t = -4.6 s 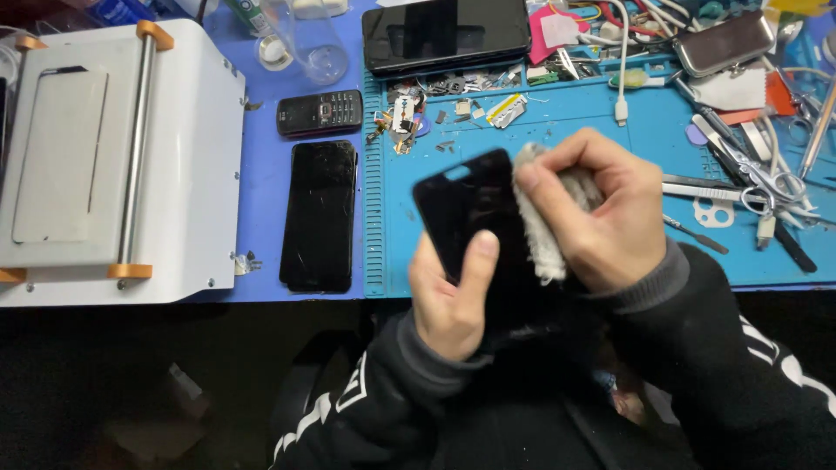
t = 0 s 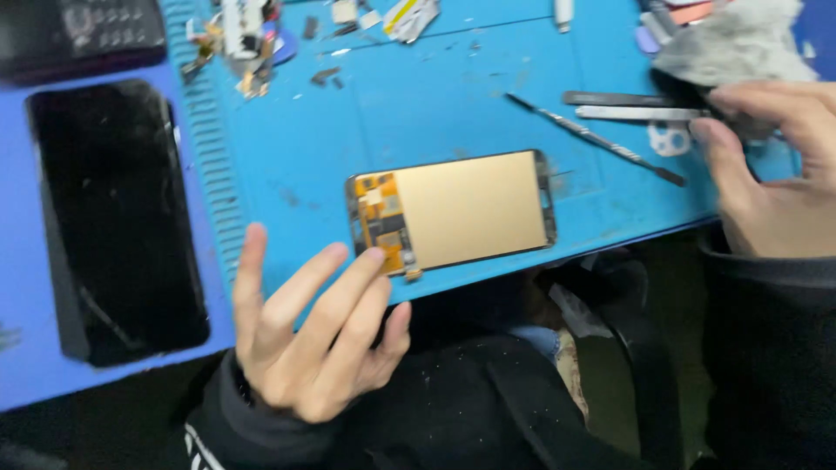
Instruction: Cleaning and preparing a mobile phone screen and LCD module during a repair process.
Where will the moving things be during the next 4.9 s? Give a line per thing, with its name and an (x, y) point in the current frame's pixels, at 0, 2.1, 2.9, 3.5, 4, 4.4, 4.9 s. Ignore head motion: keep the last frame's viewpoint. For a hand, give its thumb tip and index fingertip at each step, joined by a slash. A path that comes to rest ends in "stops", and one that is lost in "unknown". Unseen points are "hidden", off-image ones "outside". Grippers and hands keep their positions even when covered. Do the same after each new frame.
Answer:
phone LCD screen module with gold back: (452, 213) (454, 205) (384, 220) stops
curved black tweezers: (660, 115) (654, 184) (533, 268) (517, 251) (504, 204) (498, 211) (498, 213)
left hand: (395, 297)/(383, 279) (387, 269)/(372, 256) (353, 285)/(323, 254) (360, 280)/(327, 263) (353, 285)/(328, 261) (353, 282)/(328, 263) (357, 286)/(338, 242)
right hand: (718, 134)/(742, 120) (662, 206)/(644, 187) (478, 254)/(476, 254) (463, 251)/(472, 253) (473, 219)/(494, 205) (468, 227)/(482, 209) (462, 230)/(481, 215)

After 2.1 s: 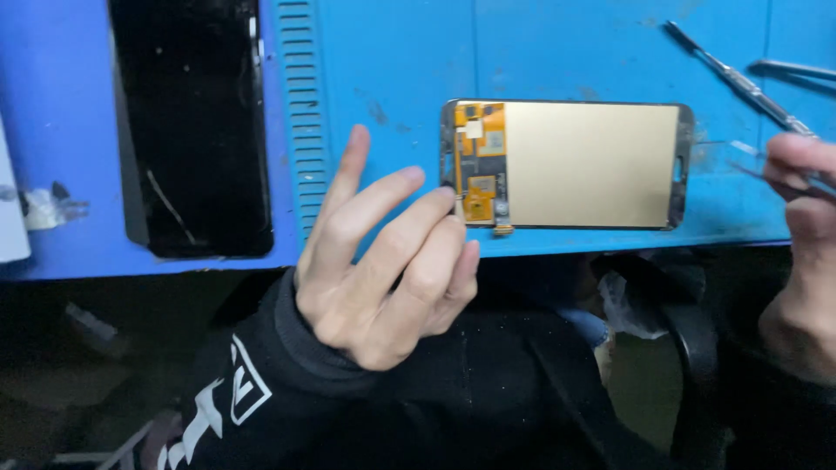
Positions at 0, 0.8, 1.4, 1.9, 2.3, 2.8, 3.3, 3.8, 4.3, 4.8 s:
phone LCD screen module with gold back: (566, 166) (483, 171) (483, 172) (485, 173) (482, 168) (485, 168) (492, 169) stops
curved black tweezers: (799, 175) (622, 254) (611, 232) (605, 173) (598, 181) (598, 183) (597, 179) (594, 178) (600, 192) (595, 170)
left hand: (463, 230)/(452, 212) (422, 242)/(401, 203) (431, 238)/(402, 213) (423, 242)/(405, 211) (422, 238)/(404, 213) (427, 244)/(419, 191) (433, 247)/(423, 202) (435, 249)/(427, 198) (434, 249)/(421, 171) (436, 248)/(420, 170)
right hand: (811, 204)/(790, 177) (556, 226)/(557, 227) (543, 221)/(559, 226) (563, 185)/(600, 172) (557, 194)/(585, 176) (549, 197)/(582, 183) (557, 190)/(582, 180) (554, 188)/(582, 172) (575, 200)/(602, 177) (579, 167)/(565, 164)

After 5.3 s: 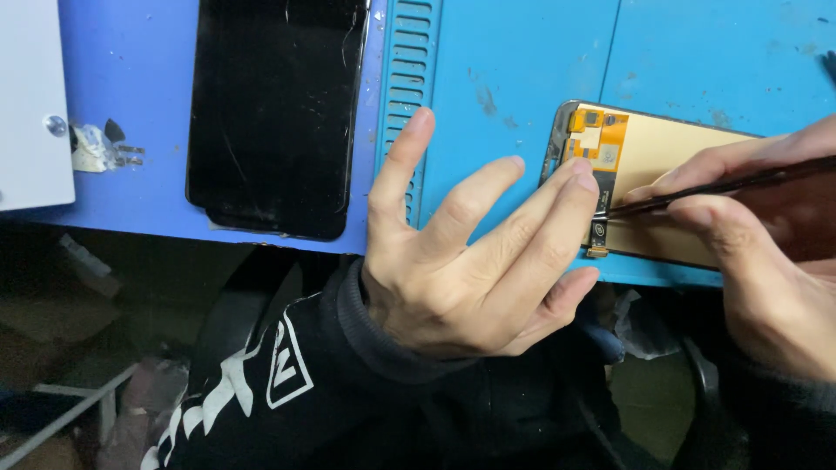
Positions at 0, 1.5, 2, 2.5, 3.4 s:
curved black tweezers: (731, 185) (722, 198) (718, 221) (714, 266) (725, 259)
left hand: (554, 263)/(569, 178) (567, 265)/(563, 190) (570, 266)/(568, 190) (568, 267)/(567, 184) (543, 279)/(581, 264)
right hand: (693, 184)/(701, 166) (677, 196)/(720, 176) (687, 206)/(723, 200) (684, 237)/(741, 218) (700, 254)/(750, 231)

